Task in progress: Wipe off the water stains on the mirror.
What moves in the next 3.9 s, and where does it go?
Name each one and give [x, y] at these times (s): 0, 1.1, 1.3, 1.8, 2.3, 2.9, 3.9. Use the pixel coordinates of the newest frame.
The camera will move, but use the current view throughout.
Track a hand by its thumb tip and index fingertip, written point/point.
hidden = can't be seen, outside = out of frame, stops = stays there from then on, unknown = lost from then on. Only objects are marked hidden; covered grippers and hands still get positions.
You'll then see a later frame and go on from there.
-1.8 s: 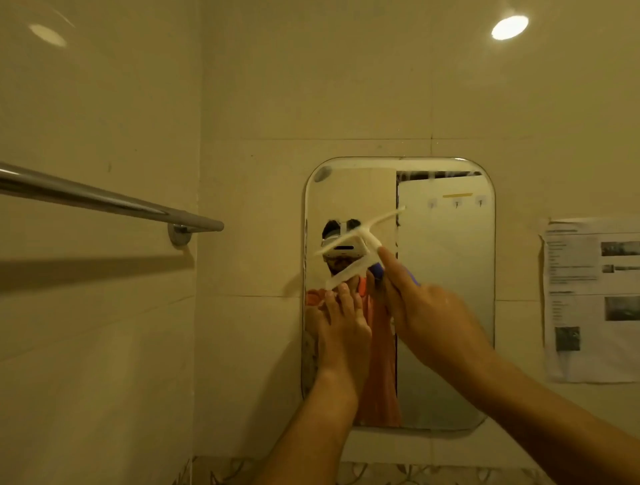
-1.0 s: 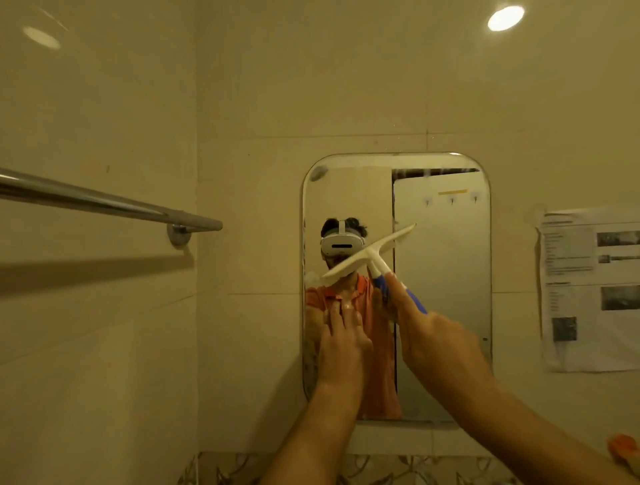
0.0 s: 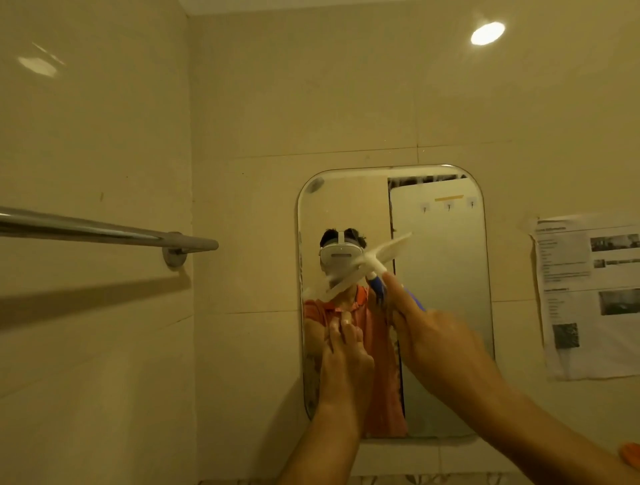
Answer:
white squeegee with blue handle: [377, 266] [396, 192] [393, 183] [410, 255] [469, 204] [501, 213] [507, 223]
left hand: [366, 373]/[360, 348] [353, 377]/[346, 342] [344, 390]/[337, 358] [352, 356]/[350, 323] [354, 360]/[353, 330] [357, 353]/[355, 326] [356, 356]/[353, 331]
right hand: [391, 318]/[393, 265] [404, 231]/[412, 187] [393, 228]/[403, 180] [408, 299]/[425, 253] [463, 241]/[485, 199] [489, 246]/[513, 211] [484, 251]/[522, 221]

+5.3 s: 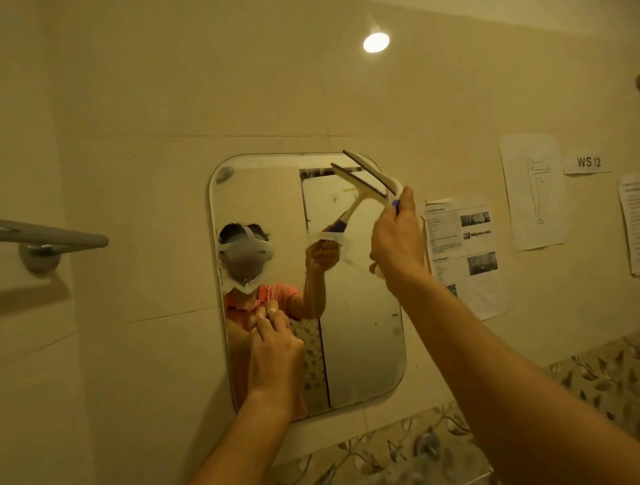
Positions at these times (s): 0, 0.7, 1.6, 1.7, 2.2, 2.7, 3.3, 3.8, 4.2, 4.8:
white squeegee with blue handle: [397, 188] [366, 246] [385, 232] [388, 193] [360, 200] [347, 262] [354, 217] [379, 213] [381, 167] [349, 273]
left hand: [277, 349]/[274, 317] [281, 342]/[271, 326] [281, 343]/[275, 326] [281, 342]/[272, 316] [281, 340]/[270, 322] [284, 351]/[270, 334] [281, 338]/[270, 329] [275, 333]/[274, 311] [278, 340]/[273, 313] [286, 355]/[274, 343]
right hand: [392, 201]/[408, 182] [356, 266]/[373, 241] [376, 251]/[398, 225] [380, 212]/[400, 187] [356, 218]/[372, 189] [335, 288]/[355, 253] [341, 243]/[359, 207] [371, 231]/[387, 202] [381, 180]/[393, 157] [336, 309]/[357, 268]

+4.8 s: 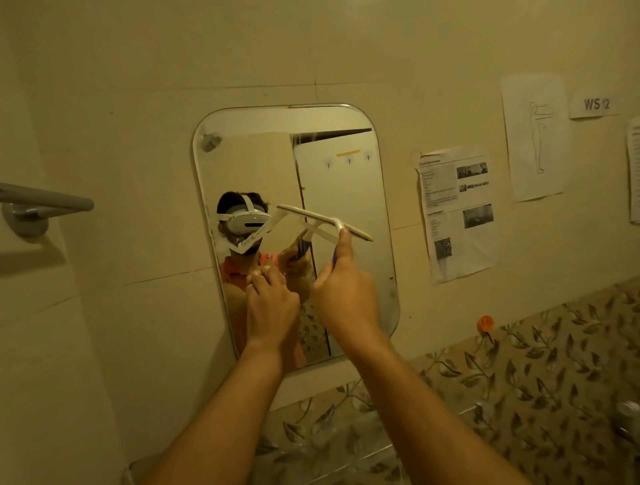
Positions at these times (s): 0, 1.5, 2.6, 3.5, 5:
white squeegee with blue handle: [339, 226] [315, 122] [223, 114] [252, 205] [267, 245]
left hand: [283, 311]/[271, 300] [276, 301]/[268, 287] [277, 306]/[269, 285] [289, 306]/[272, 283] [291, 347]/[279, 319]
right hand: [327, 262]/[347, 221] [317, 156]/[322, 111] [254, 168]/[232, 103] [279, 255]/[266, 198] [292, 305]/[285, 244]

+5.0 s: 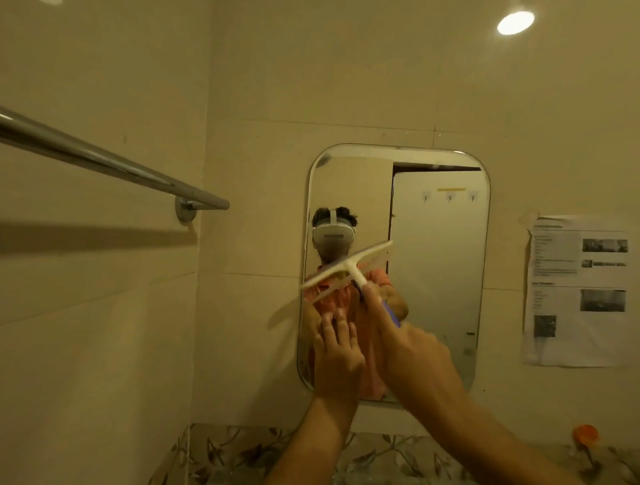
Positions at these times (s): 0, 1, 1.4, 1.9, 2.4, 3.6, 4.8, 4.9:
white squeegee with blue handle: [356, 274] [400, 286] [387, 178] [396, 238] [396, 263] [351, 282] [358, 331] [357, 332]
left hand: [348, 374]/[343, 343] [358, 390]/[341, 341] [347, 385]/[338, 342] [349, 375]/[339, 338] [350, 390]/[340, 346] [356, 360]/[350, 319] [362, 406]/[346, 348] [355, 399]/[344, 353]
right hand: [364, 337]/[373, 278] [407, 340]/[422, 290] [392, 218]/[399, 170] [393, 291]/[408, 240] [389, 317]/[413, 268] [353, 335]/[368, 284] [362, 407]/[377, 354] [359, 402]/[377, 350]

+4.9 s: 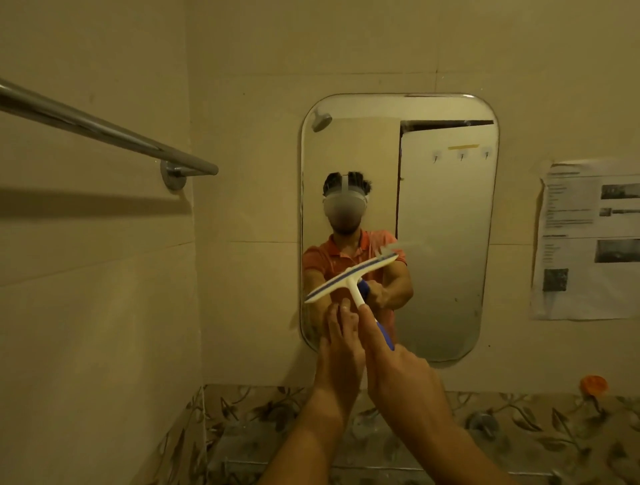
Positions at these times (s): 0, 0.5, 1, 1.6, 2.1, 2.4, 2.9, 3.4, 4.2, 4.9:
white squeegee with blue handle: [355, 291] [378, 144] [386, 266] [495, 175] [449, 280] [473, 274] [522, 245] [466, 352] [477, 257] [490, 311]
left hand: [359, 358]/[348, 315] [369, 374]/[348, 321] [369, 363]/[358, 315] [354, 357]/[345, 317] [367, 362]/[356, 325] [371, 359]/[359, 314] [372, 367]/[353, 318] [359, 384]/[342, 328] [372, 367]/[354, 321] [370, 367]/[352, 316]
right hand: [359, 359]/[374, 308] [382, 192]/[392, 137] [376, 328]/[407, 277] [487, 201]/[514, 169] [426, 326]/[460, 290] [453, 315]/[483, 279] [504, 275]/[535, 248] [440, 392]/[479, 364] [450, 294]/[486, 263] [465, 346]/[504, 322]

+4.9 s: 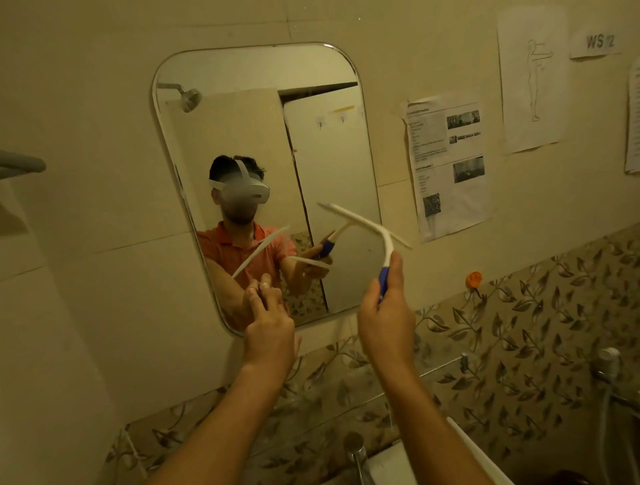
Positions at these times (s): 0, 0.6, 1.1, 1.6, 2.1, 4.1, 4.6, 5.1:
white squeegee with blue handle: [387, 243] [373, 308] [282, 147] [291, 232] [303, 282] [193, 117] [230, 121] [269, 126]
left hand: [303, 332]/[273, 291] [300, 333]/[276, 297] [307, 332]/[274, 299] [308, 330]/[282, 285] [311, 375]/[273, 322] [319, 379]/[273, 326] unknown
right hand: [375, 280]/[400, 249] [355, 347]/[380, 316] [286, 196]/[297, 147] [286, 285]/[306, 237] [308, 340]/[322, 293] [197, 156]/[199, 97] unknown

